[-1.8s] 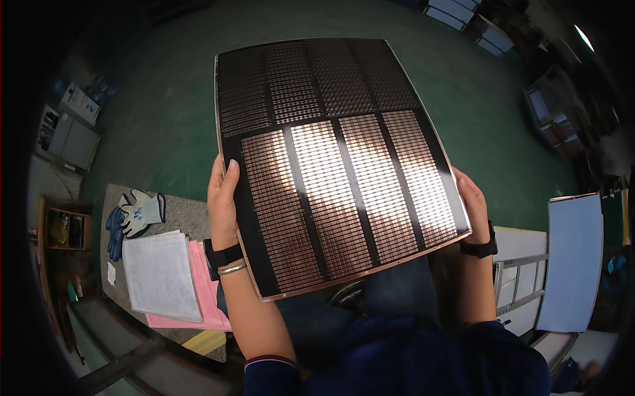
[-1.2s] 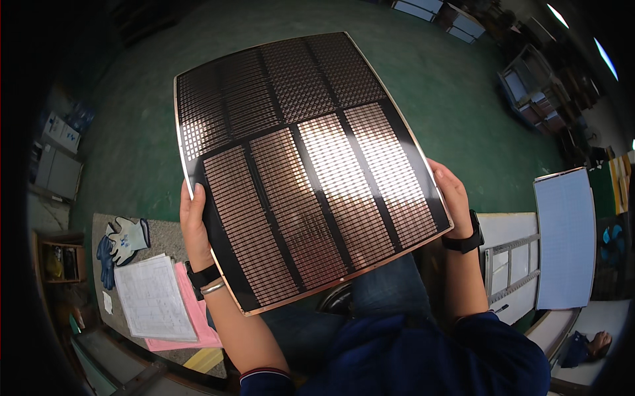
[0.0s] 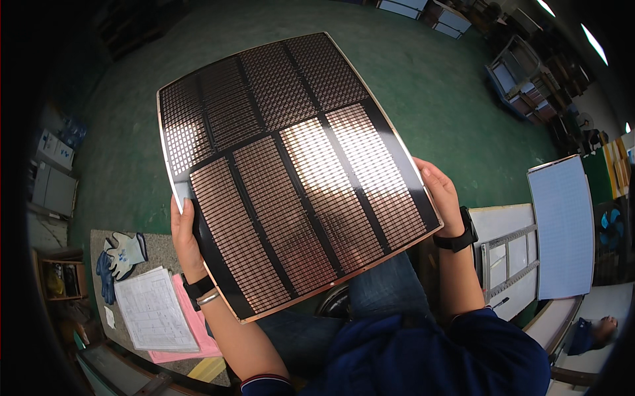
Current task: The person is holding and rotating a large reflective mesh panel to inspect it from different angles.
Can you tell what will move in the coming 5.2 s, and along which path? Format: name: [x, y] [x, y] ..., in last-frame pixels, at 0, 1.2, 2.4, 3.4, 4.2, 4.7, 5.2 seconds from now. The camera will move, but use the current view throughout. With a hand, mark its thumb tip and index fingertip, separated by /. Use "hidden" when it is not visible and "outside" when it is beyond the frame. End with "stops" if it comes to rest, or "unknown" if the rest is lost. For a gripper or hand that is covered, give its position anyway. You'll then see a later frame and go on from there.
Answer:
black and copper mesh panel: [290, 160] [305, 177] [307, 165] [303, 167] [328, 211] [307, 174] [276, 161]
right hand: [424, 169]/[406, 160] [437, 172]/[424, 167] [422, 169]/[414, 167] [429, 174]/[419, 171] [430, 145]/[431, 134] [428, 138]/[419, 118] [414, 160]/[397, 158]

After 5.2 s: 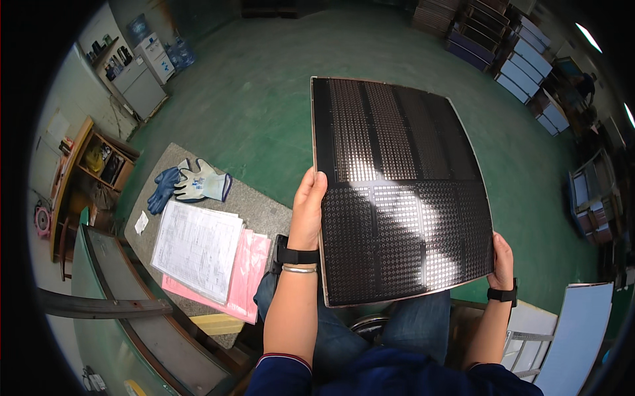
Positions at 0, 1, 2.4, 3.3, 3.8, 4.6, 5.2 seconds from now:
black and copper mesh panel: [405, 186] [398, 189] [420, 183] [425, 199] [424, 199] stops
left hand: [320, 174]/[332, 162] [316, 170]/[326, 162] [303, 170]/[309, 160] [313, 190]/[323, 178] [311, 188]/[321, 176] [295, 187]/[310, 198] [309, 187]/[311, 207]
right hand: [496, 235]/[484, 228] [491, 235]/[481, 229] [511, 244]/[496, 233] [515, 242]/[507, 247] [512, 241]/[503, 249] [507, 246]/[499, 255] [500, 243]/[504, 226]

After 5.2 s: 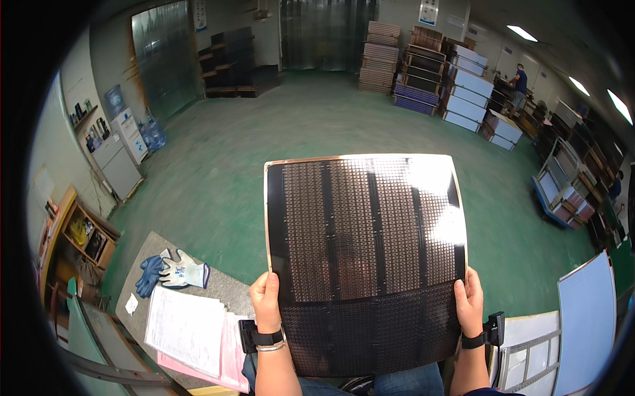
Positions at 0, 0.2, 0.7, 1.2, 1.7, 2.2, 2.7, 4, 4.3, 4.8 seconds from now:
black and copper mesh panel: [369, 269] [368, 269] [369, 265] [368, 264] [368, 266] [368, 266] [394, 255] [377, 245] [371, 264] [373, 259]
left hand: [272, 272]/[277, 289] [272, 273]/[278, 288] [276, 271]/[275, 292] [274, 269]/[277, 289] [273, 268]/[283, 281] [273, 268]/[284, 280] [270, 267]/[304, 265] [287, 269]/[293, 252] [285, 268]/[290, 258] [281, 265]/[290, 259]
right hand: [457, 281]/[458, 265] [458, 279]/[458, 265] [461, 279]/[461, 265] [463, 278]/[462, 264] [464, 278]/[462, 264] [463, 279]/[461, 263] [481, 269]/[469, 255] [499, 264]/[489, 253] [484, 270]/[475, 261] [489, 268]/[481, 258]

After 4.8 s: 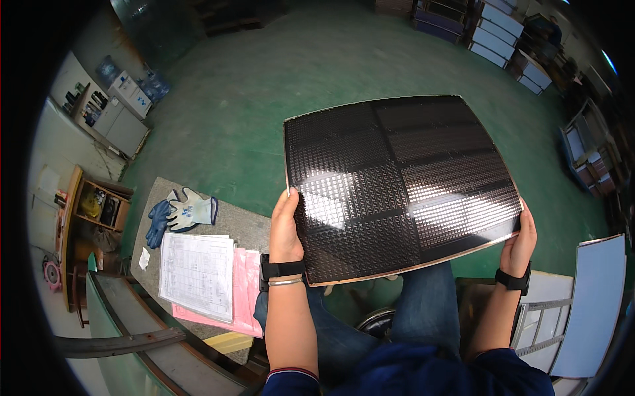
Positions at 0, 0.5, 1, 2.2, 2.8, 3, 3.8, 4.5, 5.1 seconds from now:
black and copper mesh panel: [401, 181] [405, 180] [401, 175] [395, 207] [403, 205] [403, 206] [401, 208] [400, 201] [402, 199]
left hand: [293, 189]/[303, 182] [290, 188]/[303, 182] [291, 188]/[303, 181] [313, 385]/[314, 384] [309, 379]/[309, 379] [309, 382]/[309, 382] [312, 383]/[312, 383] [315, 378]/[314, 380] [316, 378]/[316, 381]
right hand: [525, 210]/[517, 197] [531, 211]/[522, 196] [531, 206]/[523, 192] [423, 236]/[415, 229] [426, 235]/[419, 230] [425, 235]/[418, 229] [424, 234]/[416, 229] [428, 238]/[419, 231] [432, 235]/[422, 229]

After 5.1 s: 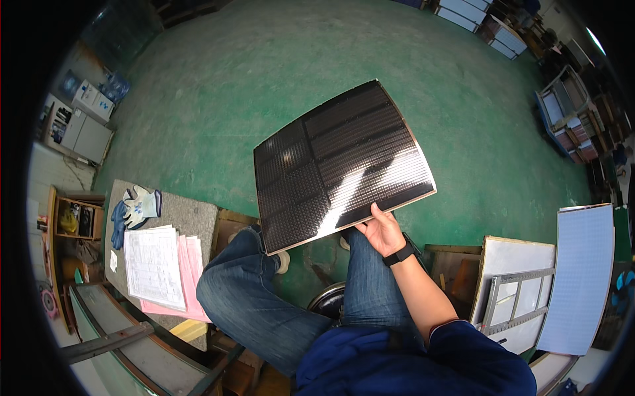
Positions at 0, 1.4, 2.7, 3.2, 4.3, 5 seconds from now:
black and copper mesh panel: [337, 166] [338, 165] [337, 165] [346, 154] [286, 152] [310, 172]
left hand: [278, 361]/[280, 364] [281, 372]/[283, 375] [272, 379]/[274, 379] [130, 291]/[130, 282] [178, 189]/[190, 170] [205, 200]/[208, 174]
right hand: [375, 204]/[364, 197] [377, 202]/[365, 196] [385, 202]/[373, 194] [424, 205]/[410, 196] [444, 177]/[432, 161] [457, 175]/[447, 162]

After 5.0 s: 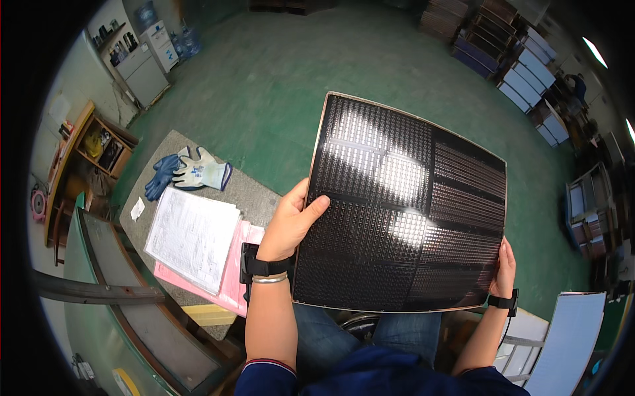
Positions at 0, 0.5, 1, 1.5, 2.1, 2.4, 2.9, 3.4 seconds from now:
black and copper mesh panel: [412, 210] [423, 205] [432, 186] [434, 220] [430, 216] stops
left hand: [330, 199]/[331, 176] [324, 192]/[336, 181] [328, 199]/[333, 189] [343, 206]/[347, 183] [330, 198]/[342, 183] [328, 194]/[325, 162] [321, 197]/[323, 170] [314, 194]/[314, 172]
right hand: [503, 244]/[498, 232] [512, 248]/[509, 236] [514, 248]/[516, 235] [527, 244]/[510, 229] [521, 239]/[503, 224] [523, 241]/[505, 225] [526, 248]/[510, 231] [522, 254]/[525, 243]

